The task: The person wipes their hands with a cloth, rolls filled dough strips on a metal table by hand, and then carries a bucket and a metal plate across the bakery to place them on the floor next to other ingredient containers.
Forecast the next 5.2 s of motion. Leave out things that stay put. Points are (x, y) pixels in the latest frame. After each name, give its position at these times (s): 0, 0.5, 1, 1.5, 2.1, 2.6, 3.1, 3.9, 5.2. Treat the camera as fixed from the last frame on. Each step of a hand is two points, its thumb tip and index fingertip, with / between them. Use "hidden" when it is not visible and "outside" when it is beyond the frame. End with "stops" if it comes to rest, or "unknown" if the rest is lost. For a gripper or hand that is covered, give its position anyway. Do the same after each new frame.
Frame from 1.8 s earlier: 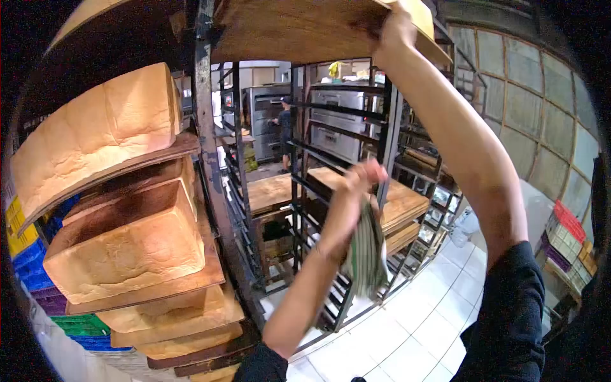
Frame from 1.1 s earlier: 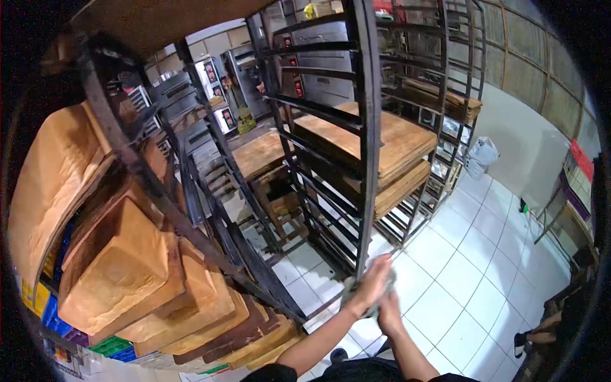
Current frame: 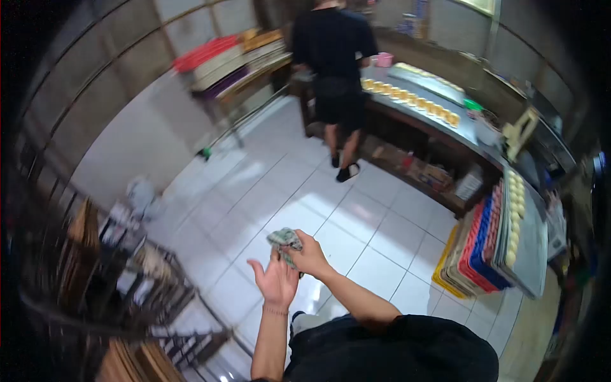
green checked cloth: (284, 242) (290, 215) (376, 184) (467, 199) (514, 152) (532, 196) (542, 200) (483, 128) (476, 137)
left hand: (249, 261)/(284, 239) (294, 203)/(292, 191) (377, 188)/(383, 193) (470, 186)/(476, 197) (514, 142)/(520, 151) (537, 189)/(537, 200) (543, 190)/(545, 197) (482, 115)/(486, 123) (465, 101)/(462, 103)
right hand: (284, 248)/(289, 237) (299, 199)/(294, 198) (383, 185)/(392, 176) (496, 189)/(500, 191) (549, 183)/(545, 171) (555, 219)/(554, 205) (553, 206)/(555, 210) (514, 138)/(505, 134) (476, 136)/(477, 137)

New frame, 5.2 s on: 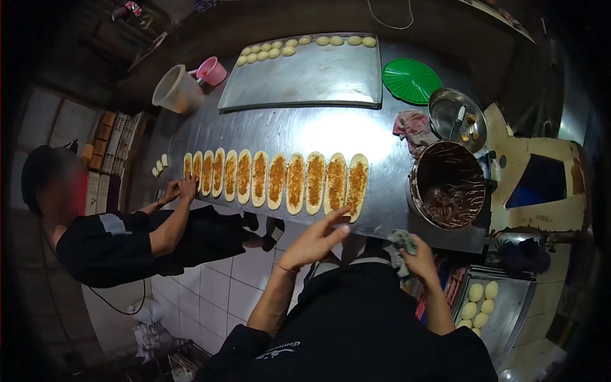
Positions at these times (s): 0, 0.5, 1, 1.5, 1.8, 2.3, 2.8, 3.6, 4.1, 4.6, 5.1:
left hand: (347, 231)/(348, 211) (300, 222)/(307, 211) (266, 235)/(273, 226) (324, 172)/(325, 167) (356, 154)/(350, 145) (350, 145)/(346, 144) (344, 218)/(342, 212) (349, 215)/(346, 214) (343, 212)/(342, 209) (345, 199)/(343, 196) (348, 179)/(346, 175)
right hand: (403, 249)/(409, 238) (450, 220)/(452, 219) (406, 226)/(406, 231) (373, 167)/(381, 161) (368, 154)/(380, 149) (370, 145)/(377, 146) (350, 221)/(353, 215) (354, 215)/(356, 214) (357, 213)/(357, 208) (359, 205)/(362, 202) (363, 186)/(366, 183)

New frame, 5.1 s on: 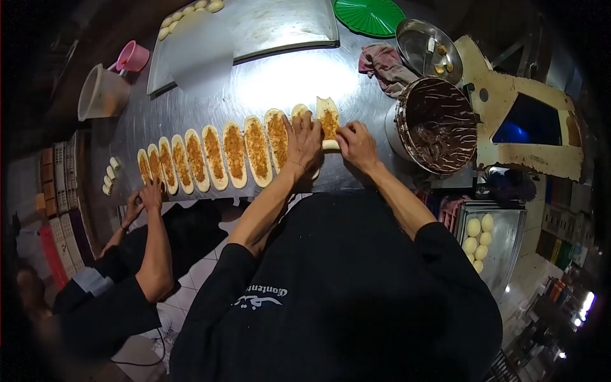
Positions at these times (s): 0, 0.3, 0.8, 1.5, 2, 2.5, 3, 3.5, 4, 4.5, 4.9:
filled dough strip: (328, 129) (330, 126) (326, 114) (319, 100) (331, 123) (335, 124) (335, 90) (342, 94) stops
filled dough strip: (301, 113) (301, 113) (301, 113) (301, 113) (301, 113) (301, 113) (301, 113) (305, 142) stops
left hand: (319, 134)/(316, 129) (320, 127)/(319, 121) (309, 94)/(307, 85) (256, 138)/(254, 133) (324, 128)/(319, 107) (333, 130)/(333, 105) (285, 102)/(272, 90) (284, 98)/(277, 92) (301, 175)/(297, 167) (299, 188)/(296, 182) (304, 185)/(301, 180)
right hand: (339, 138)/(342, 134) (339, 138)/(342, 130) (338, 108)/(339, 102) (319, 99)/(321, 86) (333, 132)/(331, 105) (340, 128)/(339, 100) (333, 91)/(339, 76) (302, 98)/(316, 102) (314, 167)/(312, 159) (305, 159)/(307, 157) (314, 182)/(313, 175)

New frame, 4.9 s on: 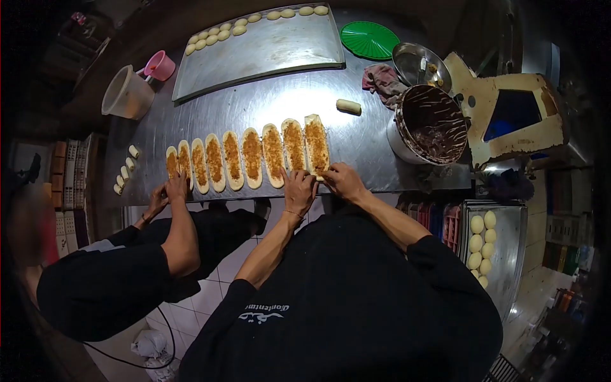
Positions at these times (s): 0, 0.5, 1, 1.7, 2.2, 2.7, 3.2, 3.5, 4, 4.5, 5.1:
filled dough strip: (317, 146) (317, 143) (317, 143) (316, 135) (315, 123) (309, 116) (324, 141) (330, 146) (342, 122) stops
left hand: (316, 183)/(313, 178) (311, 159)/(302, 154) (314, 171)/(310, 167) (311, 143)/(307, 139) (298, 107)/(296, 101) (284, 73)/(279, 67) (313, 134)/(307, 120) (327, 152)/(324, 129) (333, 125)/(326, 107) (281, 119)/(267, 105) (276, 114)/(271, 111)
right hand: (325, 180)/(324, 174) (325, 158)/(331, 157) (326, 171)/(325, 165) (325, 146)/(325, 141) (323, 120)/(323, 115) (315, 112)/(317, 108) (328, 147)/(324, 131) (335, 154)/(330, 131) (349, 129)/(353, 116) (301, 115)/(305, 106) (296, 111)/(307, 106)

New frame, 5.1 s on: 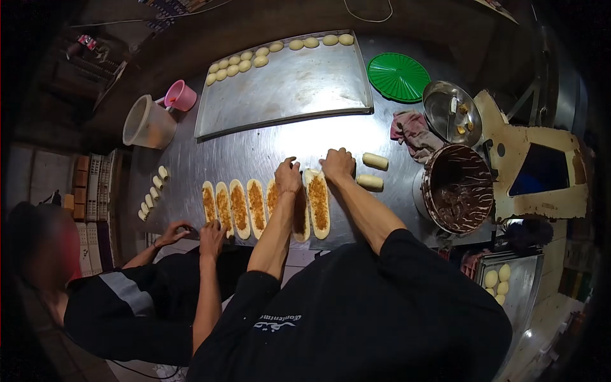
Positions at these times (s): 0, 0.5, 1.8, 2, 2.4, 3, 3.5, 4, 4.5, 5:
filled dough strip: (318, 203) (318, 209) (317, 208) (317, 207) (318, 205) (317, 192) (318, 179) (309, 172) (331, 208) (337, 210)
left hand: (300, 166)/(296, 161) (318, 240)/(314, 235) (316, 232)/(313, 226) (314, 228)/(312, 226) (311, 215)/(304, 212) (307, 190)/(304, 185) (310, 167)/(308, 161) (272, 171)/(269, 167) (330, 215)/(324, 192) (332, 220)/(325, 193)
right hand: (321, 164)/(333, 158) (329, 237)/(325, 227) (326, 230)/(326, 224) (326, 229)/(330, 226) (329, 214)/(333, 212) (328, 199)/(327, 192) (324, 186)/(321, 177) (313, 172)/(313, 167) (336, 215)/(332, 198) (344, 222)/(337, 197)

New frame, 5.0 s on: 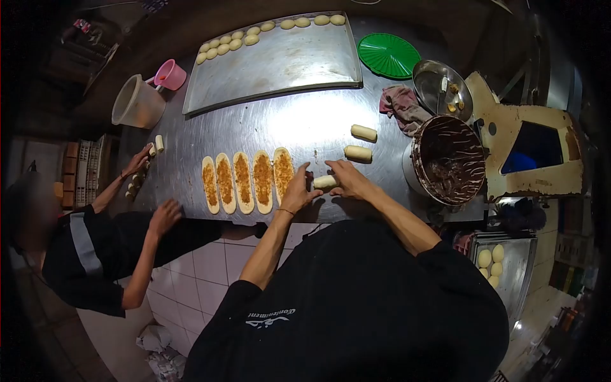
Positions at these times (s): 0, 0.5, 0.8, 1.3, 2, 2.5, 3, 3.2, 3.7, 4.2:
filled dough strip: (325, 181) (325, 115) (330, 119) stops
left hand: (319, 191)/(312, 163) (270, 167)/(259, 156) (272, 146)/(263, 135) (273, 145)/(266, 138) (272, 211)/(269, 204) (276, 237)/(273, 231) (286, 259)/(284, 251) (285, 259)/(284, 251) (281, 237)/(279, 230) (280, 223)/(278, 216)
right hand: (331, 192)/(325, 166) (330, 126)/(332, 112) (289, 146)/(296, 130) (281, 136)/(293, 127) (297, 202)/(296, 196) (333, 199)/(345, 183) (316, 199)/(310, 186) (336, 198)/(329, 186) (314, 192)/(313, 190) (308, 188)/(308, 185)

